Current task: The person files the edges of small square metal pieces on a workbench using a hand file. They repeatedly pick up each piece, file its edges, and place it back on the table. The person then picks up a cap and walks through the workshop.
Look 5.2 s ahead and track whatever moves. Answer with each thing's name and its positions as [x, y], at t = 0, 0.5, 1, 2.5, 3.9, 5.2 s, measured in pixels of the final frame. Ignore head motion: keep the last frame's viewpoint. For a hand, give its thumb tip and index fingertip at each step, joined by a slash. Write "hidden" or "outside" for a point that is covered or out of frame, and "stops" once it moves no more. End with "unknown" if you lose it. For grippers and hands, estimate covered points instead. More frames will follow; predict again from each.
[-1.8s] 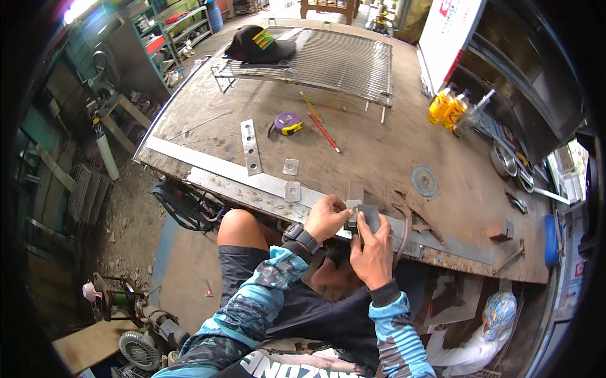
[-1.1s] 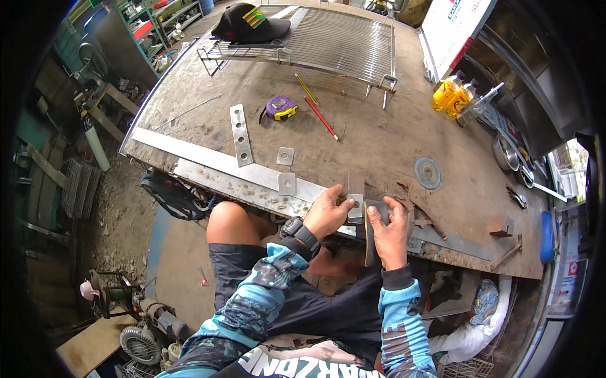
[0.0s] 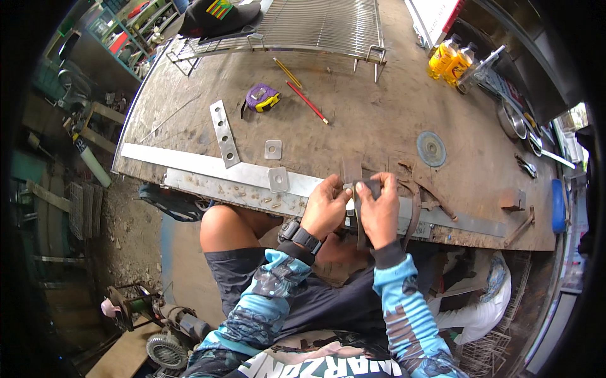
dark gray sandpaper strip: [367, 193] [367, 207] [365, 187] [362, 182] stops

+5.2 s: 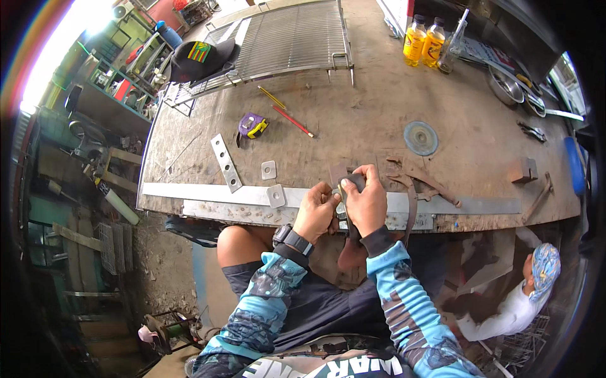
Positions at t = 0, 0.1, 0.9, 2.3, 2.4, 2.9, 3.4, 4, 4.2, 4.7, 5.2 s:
dark gray sandpaper strip: [352, 184] [353, 186] [356, 206] [356, 209] [356, 195] [354, 190] [357, 200] [385, 213] [396, 231] [385, 237] [357, 244]
left hand: [340, 194]/[335, 199] [338, 194]/[333, 199] [339, 192]/[334, 198] [339, 191]/[333, 198] [339, 191]/[334, 197] [340, 192]/[334, 196] [340, 190]/[335, 195] [334, 185]/[333, 193] [325, 196]/[327, 202] [353, 245]/[350, 239] [347, 222]/[345, 208]
right hand: [347, 182]/[359, 177] [347, 187]/[359, 180] [349, 197]/[361, 191] [350, 201]/[362, 195] [349, 189]/[361, 182] [347, 188]/[359, 182] [349, 194]/[362, 187] [393, 186]/[387, 179] [418, 193]/[389, 188] [426, 206]/[434, 176] [355, 234]/[359, 223]

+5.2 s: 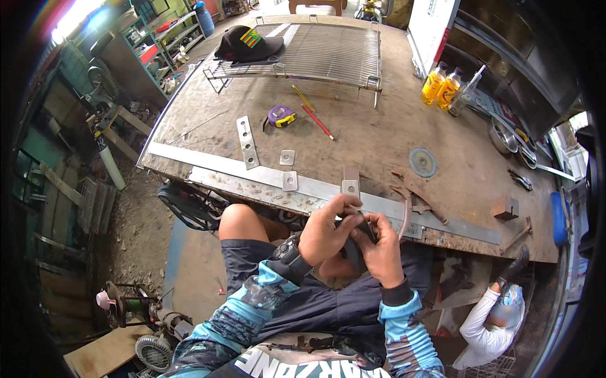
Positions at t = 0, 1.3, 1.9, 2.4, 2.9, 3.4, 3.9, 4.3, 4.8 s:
dark gray sandpaper strip: [358, 236] [345, 181] [338, 183] [364, 210] [364, 200] [363, 213] [363, 194] [361, 195] [361, 217]
small square metal piece with hole: [350, 188] [337, 176] [333, 178] [349, 192] [353, 195] stops
left hand: [355, 214]/[354, 202] [332, 177]/[328, 182] [328, 178]/[328, 184] [345, 189]/[343, 198] [351, 196]/[346, 204] stops
right hand: [358, 228]/[362, 219] [341, 184]/[349, 174] [338, 186]/[346, 177] [358, 194]/[364, 190] [358, 189]/[369, 185] [357, 198]/[367, 193] [358, 188]/[369, 183] [356, 185]/[367, 180] [355, 202]/[365, 198]

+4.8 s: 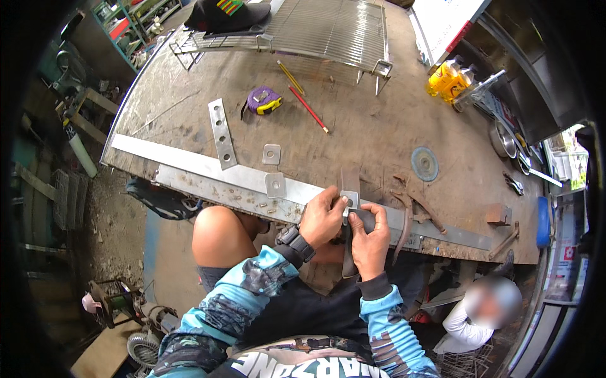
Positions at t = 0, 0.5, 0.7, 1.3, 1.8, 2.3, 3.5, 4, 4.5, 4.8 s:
dark gray sandpaper strip: [358, 227] [361, 205] [359, 227] [360, 210] [360, 225] [361, 198] [359, 226] [359, 216] stops
right hand: [353, 210]/[363, 205] [356, 194]/[367, 188] [355, 207]/[365, 200] [355, 199]/[366, 193] [354, 206]/[366, 201] [354, 192]/[366, 186] [351, 214]/[364, 204] [351, 208]/[365, 198] [353, 200]/[367, 191] [354, 198]/[369, 189]

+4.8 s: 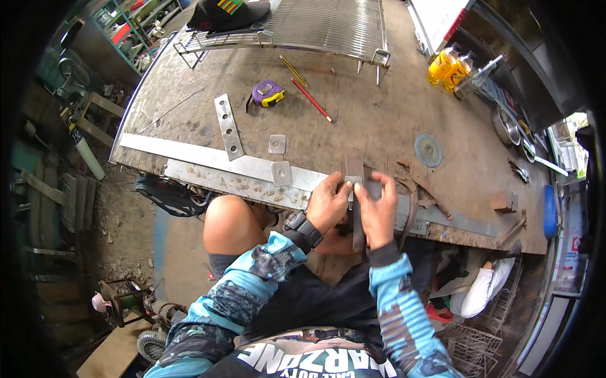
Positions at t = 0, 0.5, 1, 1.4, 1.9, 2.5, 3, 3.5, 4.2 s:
dark gray sandpaper strip: [365, 198] [360, 190] [366, 207] [366, 199] [361, 184] [365, 193] [362, 186] [364, 212] [364, 212]
right hand: [357, 184]/[373, 175] [355, 182]/[367, 173] [358, 192]/[370, 184] [360, 184]/[372, 176] [354, 175]/[365, 169] [357, 180]/[370, 171] [356, 179]/[369, 170] [357, 197]/[370, 187] [358, 198]/[370, 187]

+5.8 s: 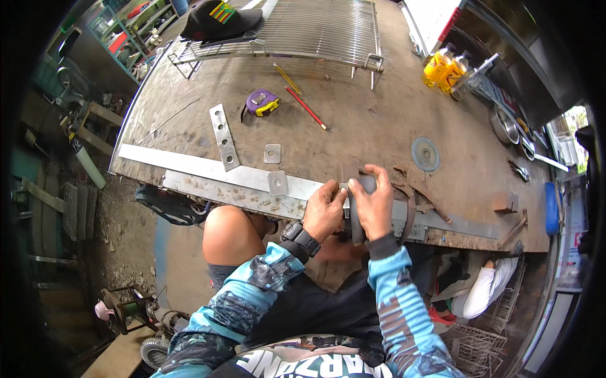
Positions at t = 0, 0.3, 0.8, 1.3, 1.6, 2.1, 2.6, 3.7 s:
dark gray sandpaper strip: [361, 192] [364, 204] [358, 186] [360, 209] [359, 189] [362, 216] [362, 209] [362, 199]
right hand: [353, 182]/[366, 170] [355, 191]/[369, 180] [354, 175]/[366, 165] [351, 199]/[364, 187] [353, 178]/[369, 167] [354, 206]/[367, 193] [353, 197]/[370, 182] [355, 193]/[370, 179]

